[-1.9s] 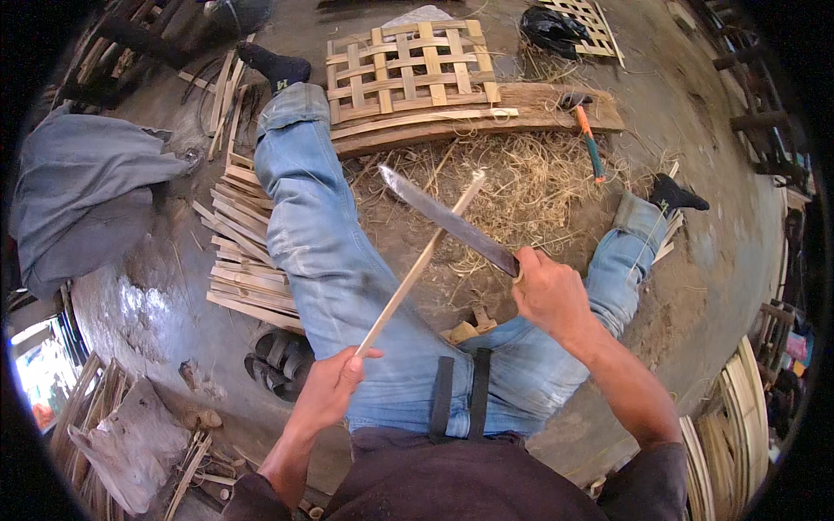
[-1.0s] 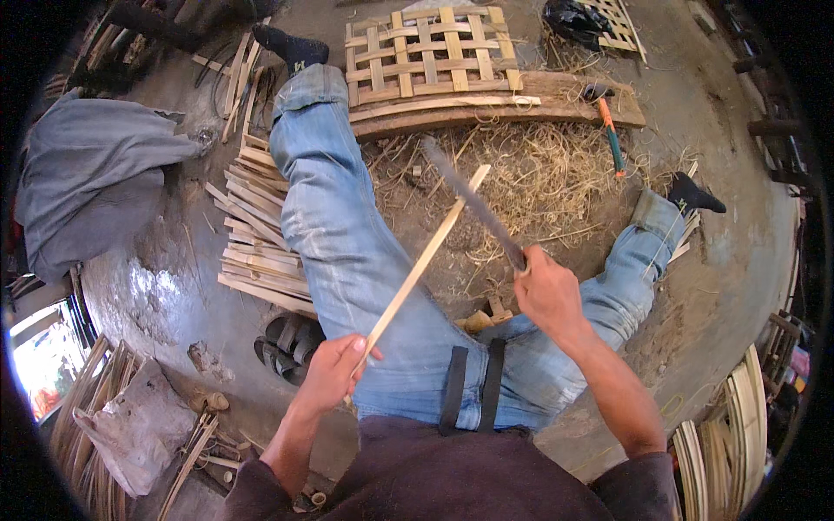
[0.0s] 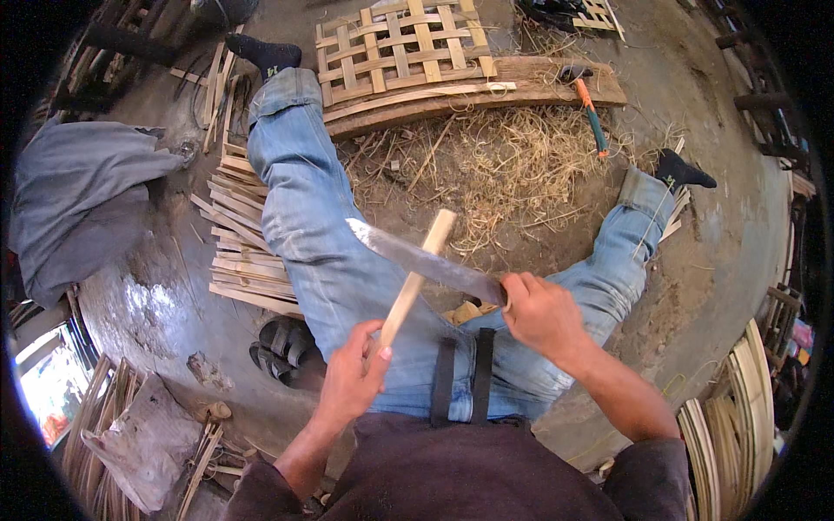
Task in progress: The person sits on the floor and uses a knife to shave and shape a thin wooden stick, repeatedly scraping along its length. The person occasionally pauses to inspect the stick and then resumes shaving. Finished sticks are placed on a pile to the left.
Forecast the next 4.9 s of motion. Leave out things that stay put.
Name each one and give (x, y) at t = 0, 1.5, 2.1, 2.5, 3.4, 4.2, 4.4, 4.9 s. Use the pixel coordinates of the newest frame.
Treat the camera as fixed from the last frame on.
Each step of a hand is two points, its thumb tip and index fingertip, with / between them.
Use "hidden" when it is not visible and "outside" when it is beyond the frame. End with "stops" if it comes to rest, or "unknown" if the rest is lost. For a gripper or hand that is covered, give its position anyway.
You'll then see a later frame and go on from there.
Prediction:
large knife with wooden handle: (456, 276) (431, 287) (452, 273) (417, 342) (458, 262) (455, 286) (504, 249) (679, 264)
narrow pale bamboo strip: (399, 310) (380, 308) (386, 327) (379, 325) (384, 337) (395, 341) (381, 310) (664, 250)
left hand: (383, 341)/(389, 333) (371, 332)/(388, 333) (382, 347)/(397, 344) (378, 336)/(389, 332) (384, 348)/(397, 333) (393, 342)/(410, 359) (384, 293)/(412, 296) (364, 183)/(368, 163)
right hand: (514, 290)/(519, 276) (485, 306)/(489, 298) (502, 298)/(505, 284) (470, 342)/(471, 331) (491, 319)/(499, 302) (499, 307)/(507, 292) (480, 290)/(494, 280) (640, 266)/(641, 269)

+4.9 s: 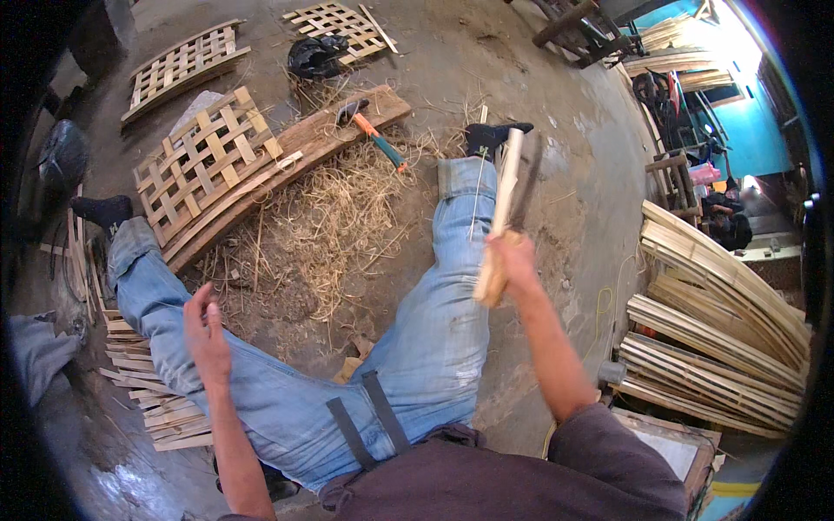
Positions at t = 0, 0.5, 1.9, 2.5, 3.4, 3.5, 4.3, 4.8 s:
large knife with wooden handle: (520, 215) (484, 202) (435, 195) (437, 194) (317, 260) (313, 273) (324, 304) (324, 379)
wide bamboo strip with a knot: hidden hidden hidden (145, 396) (306, 351) (299, 355) (310, 379) (307, 375)
left hand: (210, 306)/(207, 287) (216, 307)/(217, 298) (161, 352)/(160, 364) (164, 388)/(167, 385) (293, 373)/(331, 364) (293, 368)/(328, 361) (315, 393)/(337, 393) (315, 389)/(331, 378)
right hand: (483, 240)/(487, 242) (468, 215)/(469, 219) (440, 214)/(444, 224) (440, 212)/(445, 223) (309, 313)/(312, 292) (318, 320)/(320, 298) (377, 310)/(375, 299) (371, 375)/(367, 351)

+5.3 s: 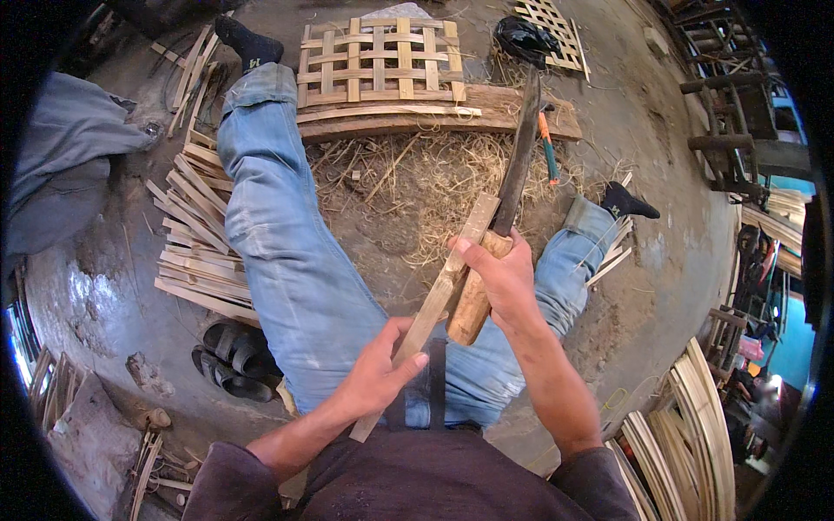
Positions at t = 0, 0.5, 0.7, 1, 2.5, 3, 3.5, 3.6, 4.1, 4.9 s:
large knife with wooden handle: (508, 208) (508, 212) (507, 213) (500, 218) (514, 256) (499, 309) (508, 254) (440, 256) (512, 185) (507, 185)
wide bamboo strip with a knot: (427, 315) (428, 318) (427, 316) (419, 313) (389, 290) (391, 272) (403, 281) (399, 286) (430, 278) (430, 280)
left hand: (424, 356)/(417, 329) (426, 358)/(419, 335) (423, 356)/(416, 333) (415, 351)/(415, 330) (371, 302)/(404, 299) (393, 302)/(398, 278) (413, 319)/(396, 286) (410, 325)/(397, 294) (416, 325)/(436, 313) (423, 323)/(430, 311)
right hand: (460, 241)/(468, 226) (465, 241)/(472, 229) (463, 248)/(473, 231) (456, 262)/(468, 240) (497, 293)/(507, 279) (475, 330)/(484, 313) (484, 306)/(496, 276) (481, 302)/(488, 273) (464, 218)/(475, 206) (451, 235)/(466, 212)

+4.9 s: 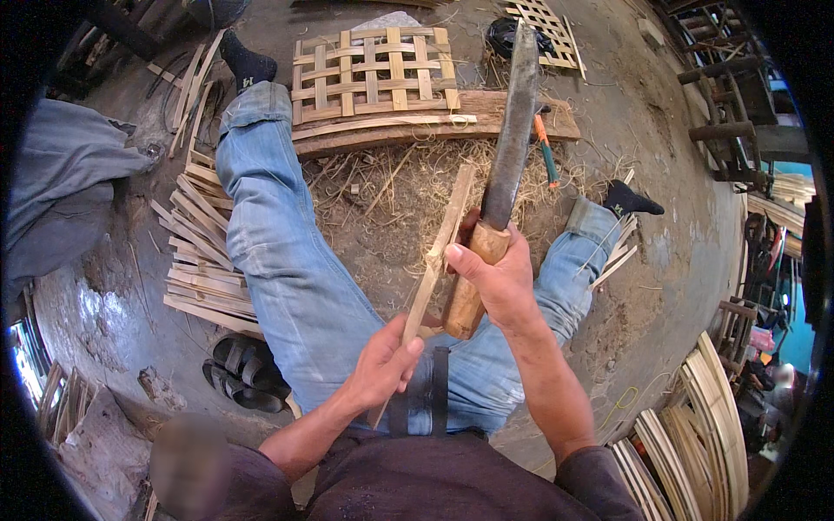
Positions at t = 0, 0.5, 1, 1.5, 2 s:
large knife with wooden handle: (499, 195) (494, 200) (501, 236) (503, 267) (491, 269)
wide bamboo strip with a knot: (424, 294) (413, 289) (213, 224) (190, 231) (173, 235)
left hand: (422, 336)/(431, 323) (397, 321)/(431, 321) (199, 209)/(207, 199) (218, 249)/(214, 246) (203, 262)/(191, 267)
right hand: (444, 248)/(460, 224) (443, 252)/(459, 228) (467, 273)/(478, 258) (477, 293)/(487, 282) (466, 296)/(475, 284)

